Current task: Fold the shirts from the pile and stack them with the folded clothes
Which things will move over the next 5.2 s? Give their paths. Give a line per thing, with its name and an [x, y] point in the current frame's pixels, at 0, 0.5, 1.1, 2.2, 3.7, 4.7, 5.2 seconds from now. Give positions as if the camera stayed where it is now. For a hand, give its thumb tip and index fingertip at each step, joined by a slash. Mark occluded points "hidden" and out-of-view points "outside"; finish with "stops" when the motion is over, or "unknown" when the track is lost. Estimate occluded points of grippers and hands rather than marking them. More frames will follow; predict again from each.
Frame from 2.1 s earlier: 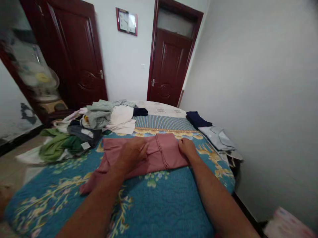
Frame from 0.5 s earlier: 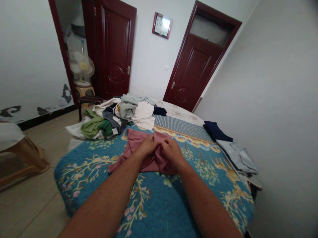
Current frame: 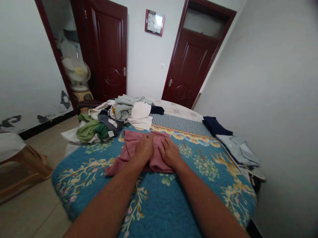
pink shirt: [145, 155] [144, 152] [145, 151] [146, 153] [178, 154] stops
left hand: [152, 141]/[154, 137] [158, 162]/[157, 148] [158, 148]/[158, 141] [150, 150]/[154, 144] [157, 149]/[158, 143] stops
right hand: [160, 147]/[162, 140] [160, 141]/[164, 136] [164, 138]/[165, 133] [165, 144]/[166, 148] [200, 142]/[198, 137] [182, 159]/[182, 148] [201, 154]/[199, 147]

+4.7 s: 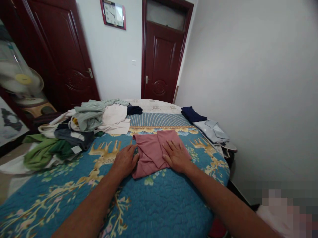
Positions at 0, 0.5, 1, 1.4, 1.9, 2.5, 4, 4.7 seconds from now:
pink shirt: [158, 152] [158, 152] [160, 151] [160, 151] [146, 159] [144, 157] stops
left hand: [138, 153]/[140, 146] [137, 152]/[138, 146] [136, 153]/[137, 147] [136, 154]/[137, 149] [136, 148]/[137, 142] [134, 157]/[137, 145] [142, 140]/[143, 134] [142, 140]/[140, 135]
right hand: [164, 156]/[162, 145] [180, 145]/[178, 139] [176, 140]/[179, 143] [171, 135]/[172, 136] [143, 141]/[143, 142] [145, 151]/[145, 143] [148, 132]/[149, 131] [144, 162]/[147, 147]

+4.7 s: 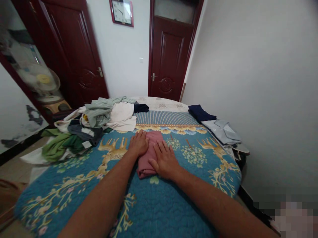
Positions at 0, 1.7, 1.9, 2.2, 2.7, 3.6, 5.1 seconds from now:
left hand: [148, 138]/[146, 132] [136, 140]/[135, 144] [134, 147]/[137, 142] [130, 158]/[136, 147] [135, 152]/[134, 153] [136, 140]/[131, 146] [132, 145]/[135, 143]
right hand: [150, 160]/[153, 144] [171, 141]/[171, 143] [171, 140]/[170, 141] [167, 141]/[168, 143] [172, 144]/[168, 139] [169, 141]/[167, 136] [169, 141]/[169, 133]

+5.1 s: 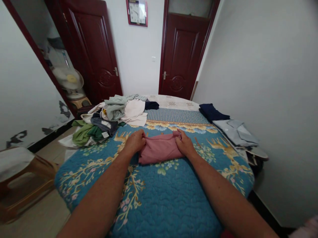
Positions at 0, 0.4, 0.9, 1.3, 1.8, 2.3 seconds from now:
left hand: [143, 138]/[145, 137] [142, 139]/[145, 135] [160, 143]/[158, 135] [163, 147]/[158, 138] [156, 142]/[154, 134] [150, 139]/[145, 141]
right hand: [177, 137]/[177, 129] [177, 138]/[179, 130] [172, 139]/[174, 131] [171, 140]/[176, 133] [166, 144]/[167, 135] [178, 138]/[176, 139]

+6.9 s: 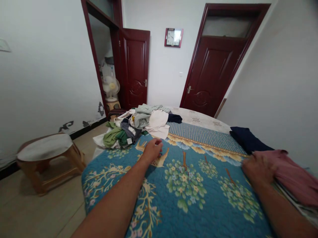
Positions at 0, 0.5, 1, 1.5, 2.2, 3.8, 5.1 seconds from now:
gray-green striped shirt: [143, 115] [143, 115] [143, 115] [143, 114] [184, 153] [196, 148] [185, 156]
left hand: [164, 144]/[162, 142] [144, 136]/[141, 126] [147, 136]/[140, 125] [150, 129]/[144, 120] [184, 167]/[177, 169] [167, 149]/[175, 141] unknown

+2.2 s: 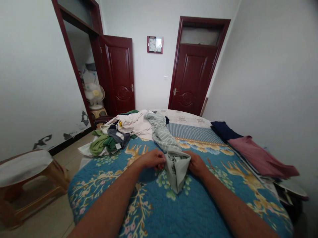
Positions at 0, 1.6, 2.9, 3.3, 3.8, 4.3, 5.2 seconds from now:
gray-green striped shirt: [170, 151] [179, 144] [172, 154] [167, 146] [159, 151] [164, 154] [172, 144]
left hand: [170, 163]/[165, 166] [154, 149]/[161, 141] unknown
right hand: [184, 159]/[178, 153] [207, 149]/[205, 150] [196, 155]/[195, 153] [202, 149]/[202, 150] [193, 160]/[196, 165] [196, 154]/[195, 148] unknown

